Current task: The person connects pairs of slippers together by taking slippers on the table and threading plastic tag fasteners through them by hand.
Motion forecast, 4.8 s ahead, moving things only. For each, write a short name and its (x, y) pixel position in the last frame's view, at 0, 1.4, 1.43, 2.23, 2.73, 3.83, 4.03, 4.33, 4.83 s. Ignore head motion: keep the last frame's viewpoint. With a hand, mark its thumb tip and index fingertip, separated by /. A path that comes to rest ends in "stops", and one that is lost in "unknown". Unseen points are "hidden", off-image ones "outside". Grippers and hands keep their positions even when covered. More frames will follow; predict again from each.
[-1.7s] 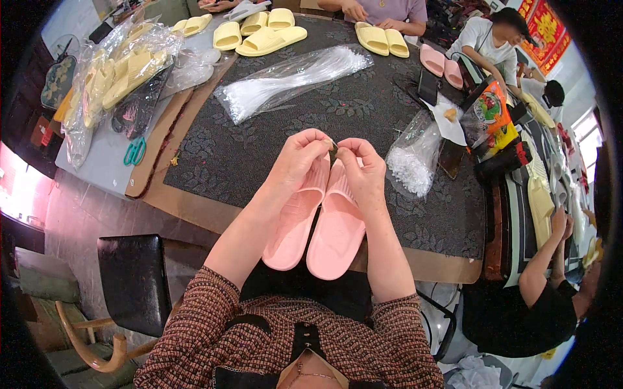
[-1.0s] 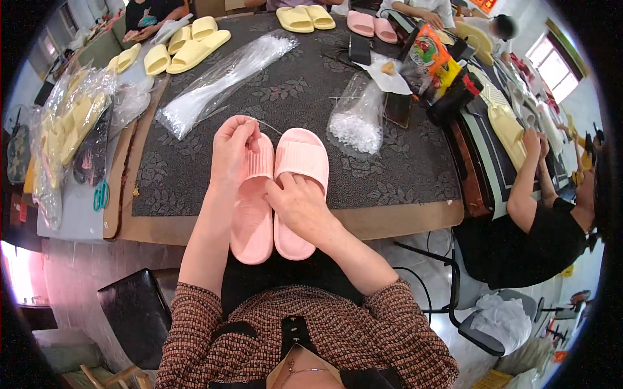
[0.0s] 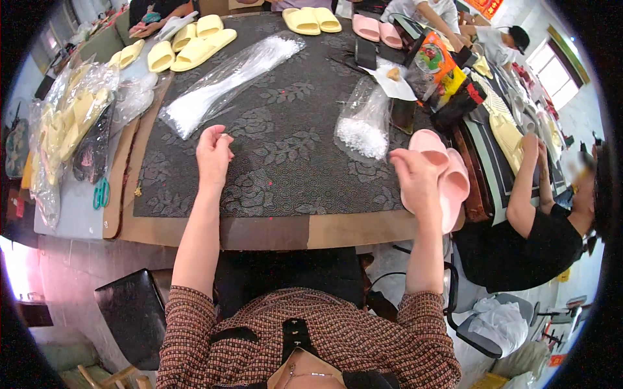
pair of yellow slippers: (191, 52) (191, 52) (191, 52) (194, 33) (232, 7) (242, 167) stops
left hand: (225, 137)/(225, 127) (200, 74)/(200, 72) (198, 71)/(198, 70) (185, 41)/(185, 44) (178, 12)/(178, 13) (185, 141)/(185, 140) (183, 155)/(180, 152) (205, 169)/(194, 155) (257, 175)/(243, 150)
right hand: (400, 160)/(399, 154) (312, 170)/(311, 164) (311, 171)/(311, 164) (313, 182)/(311, 171) (313, 174)/(312, 168) (318, 164)/(314, 157) stops

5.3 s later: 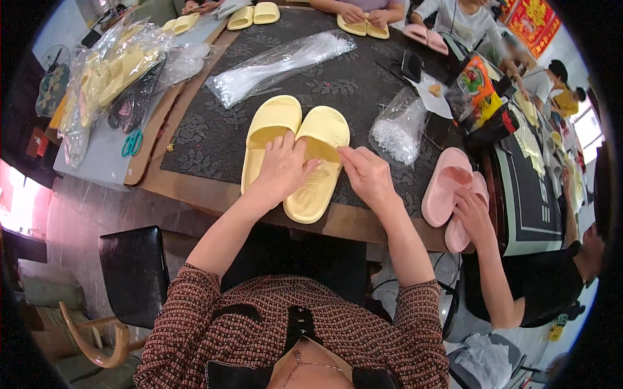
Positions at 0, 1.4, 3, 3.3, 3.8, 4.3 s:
pair of yellow slippers: (295, 156) (313, 162) (313, 162) (317, 162) (314, 162) (313, 166)
thin plastic tag fastener: (337, 149) (293, 173) (287, 182) (310, 169) (344, 143) (373, 122)
left hand: (314, 162)/(302, 139) (264, 176)/(282, 170) (275, 175)/(282, 173) (288, 162)/(290, 152) (312, 167)/(299, 138) (319, 166)/(300, 136)
right hand: (345, 161)/(343, 151) (306, 204)/(304, 174) (322, 210)/(315, 201) (325, 188)/(321, 180) (332, 181)/(330, 168) (375, 122)/(376, 123)

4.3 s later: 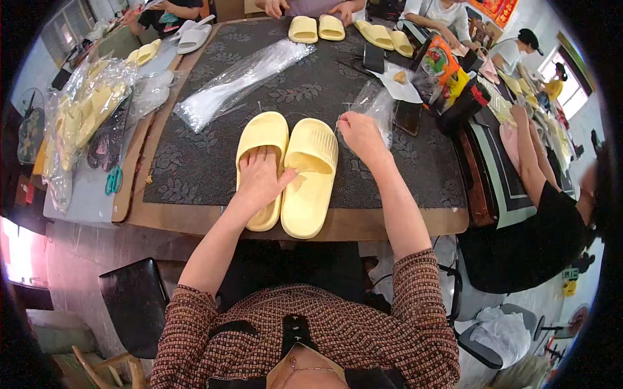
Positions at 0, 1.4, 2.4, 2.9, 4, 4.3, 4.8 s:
thin plastic tag fastener: (340, 121) (255, 109) (293, 110) (290, 110) (283, 114) stops
left hand: (293, 173)/(270, 147) (294, 172)/(276, 144) (289, 114)/(290, 109) (280, 112)/(284, 112) (276, 114)/(280, 112) (273, 114)/(280, 115) (273, 114)/(279, 118)
right hand: (342, 120)/(343, 121) (262, 117)/(262, 114) (301, 107)/(297, 105) (295, 116)/(295, 113) (288, 121)/(288, 119) stops

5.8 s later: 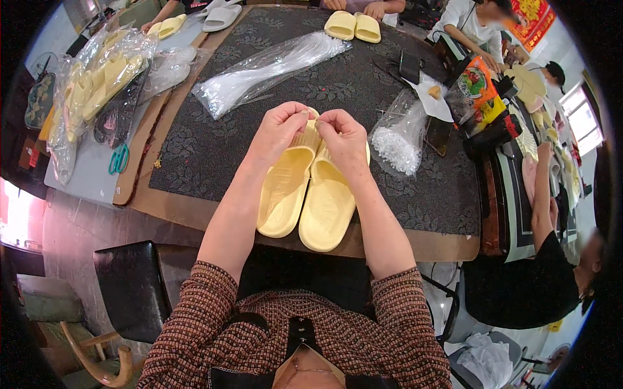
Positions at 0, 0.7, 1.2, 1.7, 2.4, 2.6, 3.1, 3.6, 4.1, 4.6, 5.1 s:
pair of yellow slippers: (311, 185) (311, 185) (312, 178) (312, 178) (310, 172) (314, 179) (431, 187) (464, 206) stops
thin plastic tag fastener: (314, 117) (316, 116) (302, 101) (199, 68) hidden hidden hidden hidden hidden hidden hidden
thin plastic tag fastener: hidden hidden hidden hidden hidden hidden hidden hidden hidden (297, 171) (318, 125)
left hand: (307, 113)/(312, 117) (310, 116)/(315, 116) (294, 104)/(298, 103) (200, 75)/(202, 70) (227, 109)/(230, 109) (227, 110)/(230, 110) (227, 110)/(230, 108) (229, 110)/(232, 109) (291, 145)/(297, 143) (260, 160)/(266, 160) (265, 145)/(268, 138)
right hand: (319, 124)/(319, 122) (320, 124)/(320, 122) (333, 115)/(338, 102) (328, 122)/(330, 105) (300, 172)/(309, 167) (306, 176)/(315, 174) (437, 191)/(440, 187) (477, 204)/(478, 201) (365, 198)/(370, 158) (303, 183)/(296, 182) (334, 137)/(326, 134)

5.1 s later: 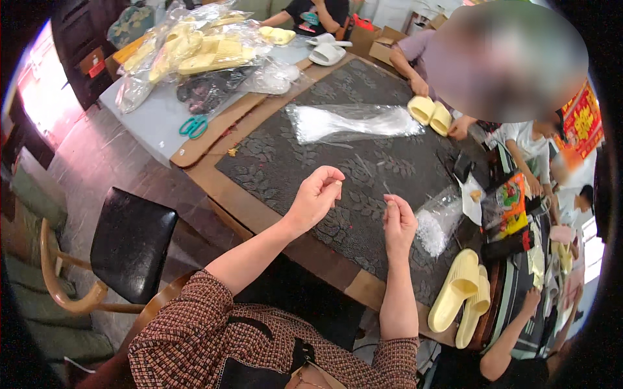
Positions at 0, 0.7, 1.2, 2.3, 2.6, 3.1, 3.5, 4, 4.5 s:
thin plastic tag fastener: (382, 188) (415, 187) (415, 187) (409, 186) (393, 187) (382, 197) (377, 196) (386, 193) (387, 181)
left hand: (338, 185)/(343, 181) (389, 230)/(401, 212) (371, 212)/(369, 209) (374, 214)/(379, 211) (369, 195)/(374, 192) (369, 192)/(372, 186) (371, 193)/(373, 191) (365, 175)/(365, 180) (346, 156)/(349, 158)
right hand: (389, 203)/(384, 197) (414, 204)/(408, 198) (412, 202)/(404, 196) (409, 200)/(403, 194) (398, 202)/(399, 198) (383, 208)/(384, 203) (382, 206)/(384, 202) (399, 206)/(400, 200) (417, 204)/(413, 199)

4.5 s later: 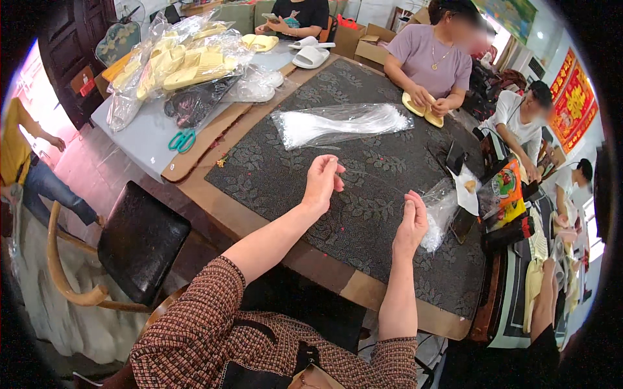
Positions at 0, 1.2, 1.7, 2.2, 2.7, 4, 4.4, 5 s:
thin plastic tag fastener: (378, 181) (370, 188) (368, 188) (372, 189) (395, 193) (387, 187) (376, 192) (366, 193)
left hand: (335, 159)/(338, 160) (476, 337)/(511, 340) unknown
right hand: (410, 201)/(406, 197) (399, 203)/(395, 199) (397, 203)/(394, 199) (393, 202)/(389, 198) (389, 204)/(388, 198) (399, 204)/(396, 201) (391, 204)/(387, 201) (385, 207)/(381, 204)

